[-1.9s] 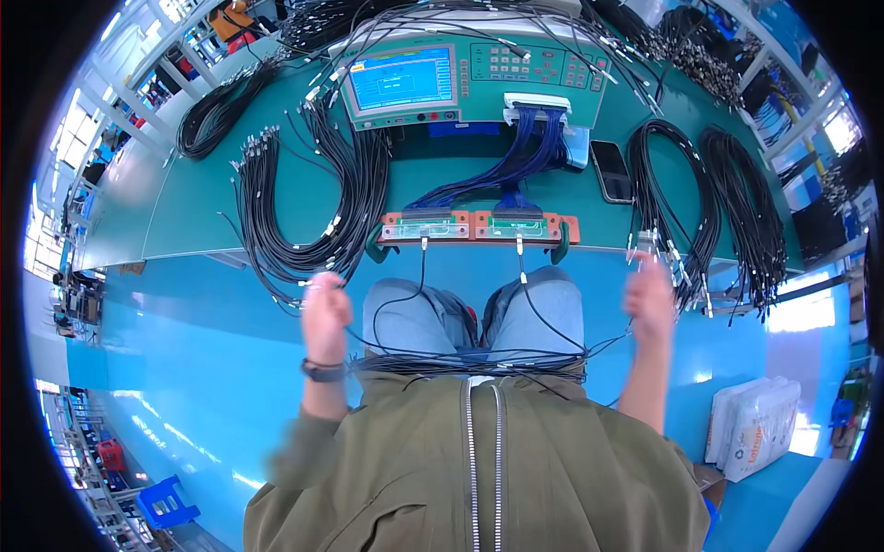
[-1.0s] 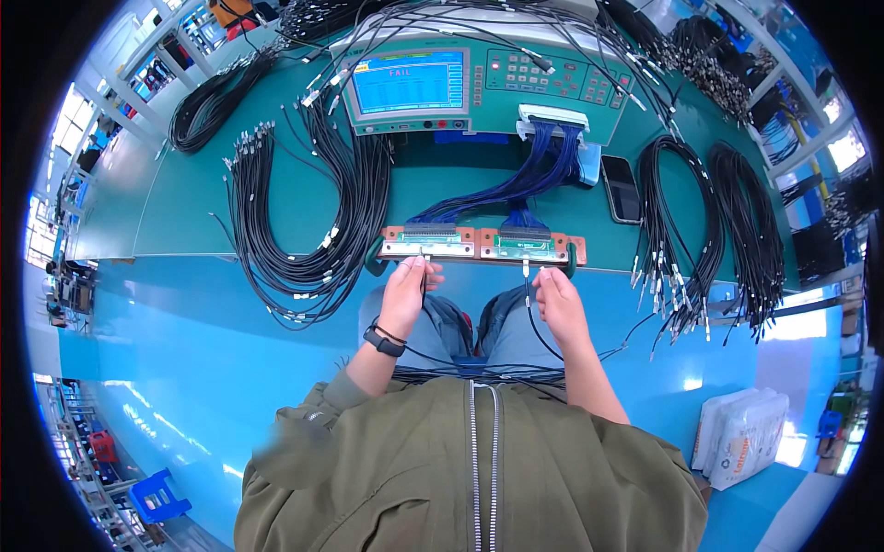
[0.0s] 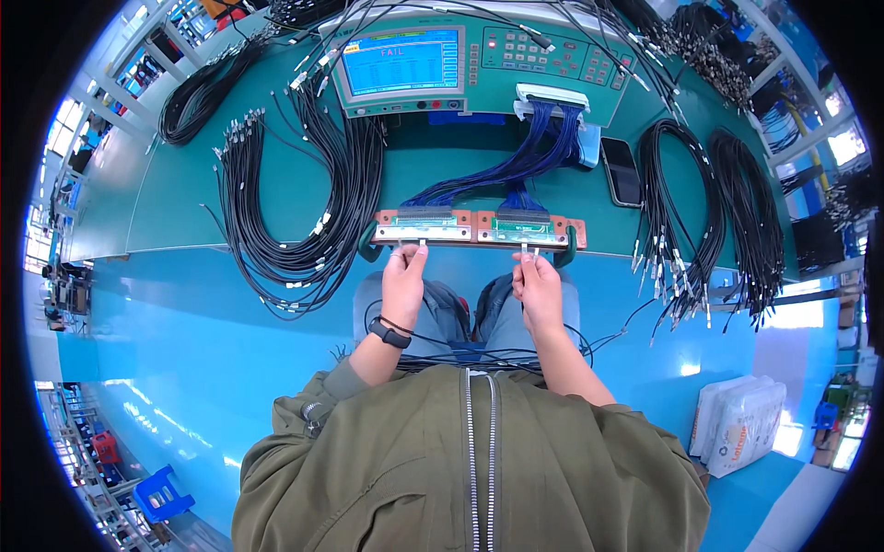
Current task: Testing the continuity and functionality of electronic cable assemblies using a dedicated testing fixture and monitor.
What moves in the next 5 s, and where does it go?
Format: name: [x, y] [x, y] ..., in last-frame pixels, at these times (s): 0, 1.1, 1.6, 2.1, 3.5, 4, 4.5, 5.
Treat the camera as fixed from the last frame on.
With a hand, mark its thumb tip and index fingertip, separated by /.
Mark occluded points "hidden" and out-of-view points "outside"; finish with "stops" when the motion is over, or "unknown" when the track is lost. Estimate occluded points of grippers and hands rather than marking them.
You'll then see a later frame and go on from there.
left hand: [415, 248]/[422, 256] [414, 256]/[422, 262] [413, 255]/[421, 260] [415, 252]/[423, 259] [348, 258]/[372, 256] [356, 262]/[374, 263] [364, 263]/[380, 271] [385, 268]/[392, 272]
right hand: [529, 254]/[520, 260] [527, 258]/[518, 265] [525, 256]/[515, 265] [526, 251]/[517, 260] [624, 254]/[609, 244] [608, 253]/[591, 250] [600, 254]/[583, 257] [580, 259]/[567, 260]

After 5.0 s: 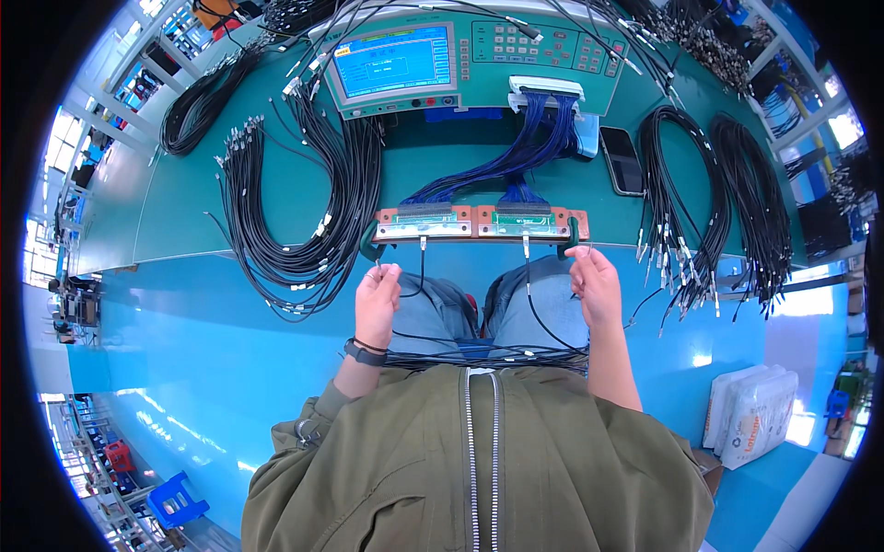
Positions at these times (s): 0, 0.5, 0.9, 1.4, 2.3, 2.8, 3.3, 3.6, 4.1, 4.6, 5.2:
black cable with metal plugs: [477, 352] [477, 352] [483, 345] [478, 358] hidden outside outside stops
black cable with metal plugs: [490, 360] [490, 360] [500, 355] [499, 368] [512, 356] [458, 258] [439, 205] [485, 245] [479, 355] [513, 334] [508, 329]
left hand: [388, 267]/[396, 271] [410, 267]/[415, 267] [424, 254]/[430, 257] [472, 311]/[475, 305] [377, 349]/[390, 347] [408, 304]/[429, 297] [371, 309]/[399, 296] [306, 330]/[329, 324] [404, 254]/[425, 260] [430, 259]/[443, 271] [422, 252]/[434, 264]
right hand: [583, 252]/[571, 253] [560, 255]/[551, 258] [525, 256]/[516, 265] [480, 300]/[478, 301] unknown

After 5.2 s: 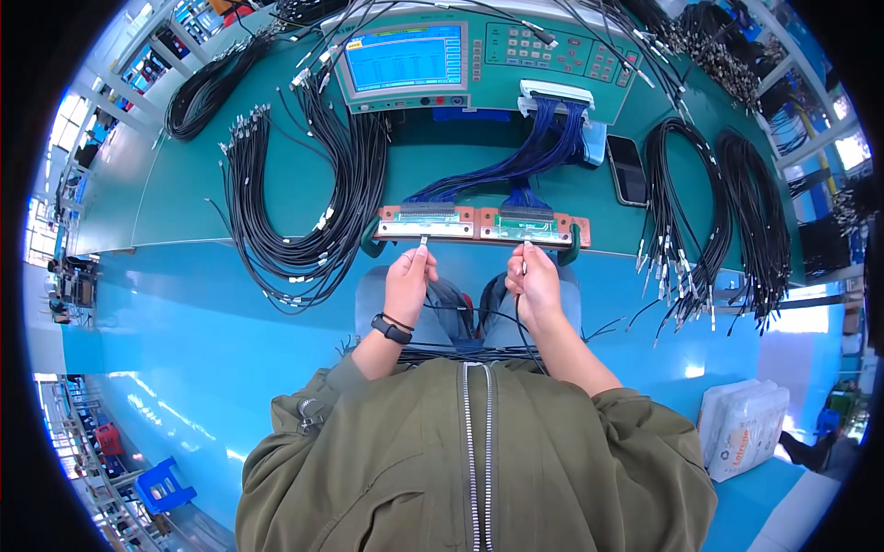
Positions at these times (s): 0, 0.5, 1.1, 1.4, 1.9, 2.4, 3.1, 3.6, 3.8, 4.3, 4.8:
black cable with metal plugs: [504, 331] [501, 348] [518, 346] stops
black cable with metal plugs: hidden hidden hidden hidden hidden hidden hidden [311, 284] [316, 295] [383, 335] [414, 319]
left hand: [422, 250]/[433, 263] [427, 254]/[439, 262] [430, 332]/[415, 311] [424, 320]/[412, 306] [431, 319]/[421, 310] [429, 314]/[420, 308] [437, 343]/[441, 343] [303, 281]/[328, 293] [308, 292]/[319, 330] [396, 328]/[415, 347] [327, 248]/[336, 250]
right hand: [530, 246]/[516, 253] [581, 285]/[573, 290] outside outside outside outside outside outside [709, 384]/[711, 354] [432, 246]/[395, 262] [654, 350]/[618, 389]

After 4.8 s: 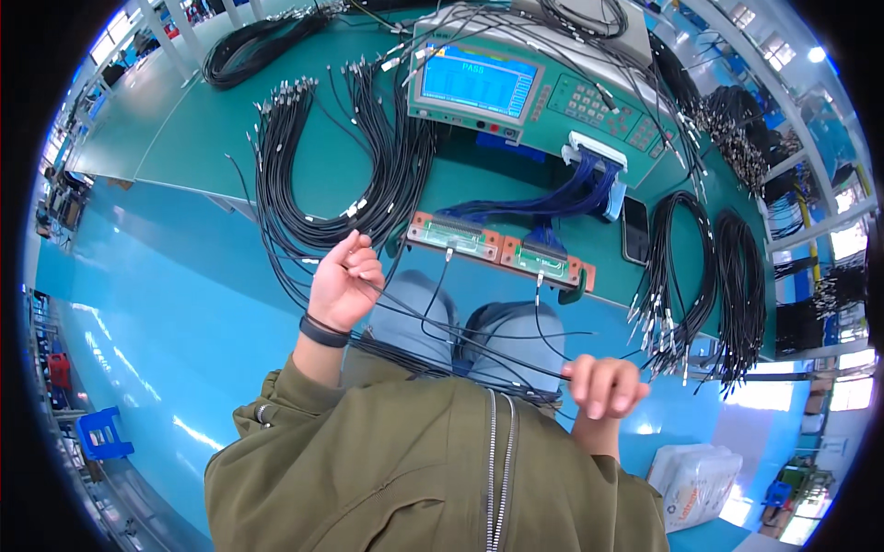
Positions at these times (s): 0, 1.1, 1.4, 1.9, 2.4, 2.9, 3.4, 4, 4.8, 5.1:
black cable with metal plugs: [442, 326] [490, 366] [502, 377] [537, 366] [493, 390] [495, 389] [489, 392] [489, 374] stops
black cable with metal plugs: [325, 301] [325, 301] [343, 278] [390, 228] [379, 259] stops
U-shaped bundle of black cables: [325, 232] [325, 232] [327, 233] [339, 202] [320, 217] stops
left hand: [355, 239]/[365, 243] [320, 324]/[344, 326] [305, 258]/[316, 267] [313, 162]/[314, 170] [232, 298]/[236, 295] [305, 304]/[312, 297] [407, 256]/[417, 260] [441, 247]/[448, 253] [443, 263]/[449, 272] [442, 262]/[447, 271]
right hand: [648, 384]/[617, 413] [756, 388]/[752, 382] [753, 398]/[749, 390] [754, 407]/[756, 393] [736, 419]/[739, 408] [652, 357]/[644, 355] [526, 316]/[517, 322] [521, 295]/[512, 300] [534, 289]/[521, 295] [532, 290]/[519, 296]

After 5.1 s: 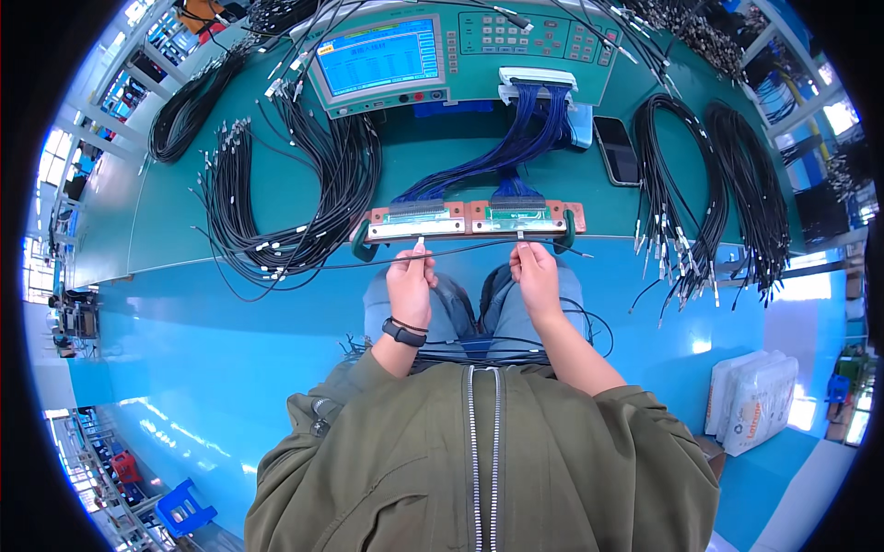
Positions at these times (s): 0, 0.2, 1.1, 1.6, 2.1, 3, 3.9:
black cable with metal plugs: [511, 339] [512, 339] [490, 362] [470, 364] hidden hidden hidden
black cable with metal plugs: [477, 357] [478, 357] [488, 376] stops
black cable with metal plugs: [329, 269] [329, 269] [329, 269] [329, 269] [394, 277] [465, 418] [462, 330]
left hand: [418, 248]/[427, 255] [415, 247]/[423, 253] [300, 334]/[296, 328] [315, 290]/[329, 289] [299, 264]/[301, 267] [226, 354]/[225, 350] [381, 267]/[392, 271]
right hand: [522, 247]/[511, 258] [521, 245]/[510, 255] [691, 341]/[695, 335] [630, 310]/[607, 313] [718, 282]/[711, 279] [780, 380]/[781, 366] [544, 240]/[528, 248]

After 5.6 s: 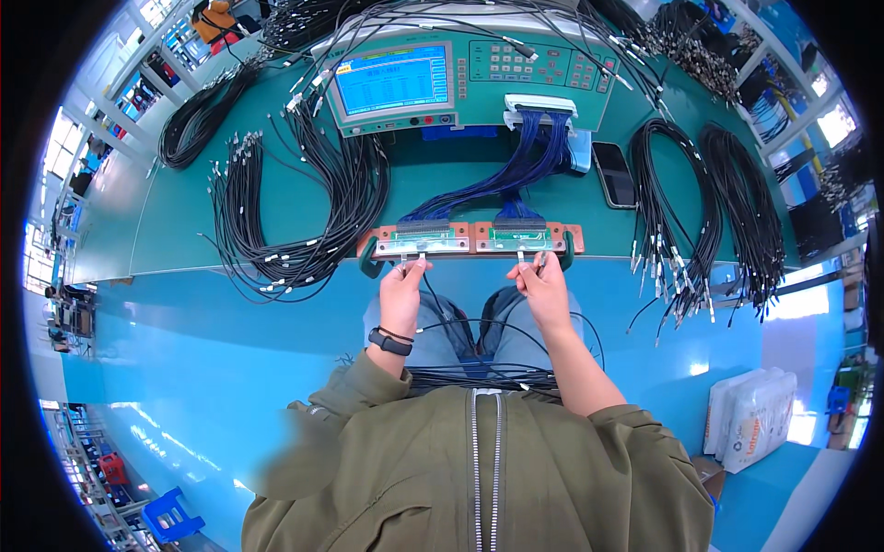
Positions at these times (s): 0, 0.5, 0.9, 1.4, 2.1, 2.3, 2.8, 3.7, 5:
left hand: [419, 262]/[424, 267] [420, 262]/[425, 268] [425, 274]/[426, 271] [429, 279]/[424, 268] [384, 267]/[398, 265] [390, 267]/[403, 266] [413, 269]/[421, 273] [417, 257]/[424, 266] unknown

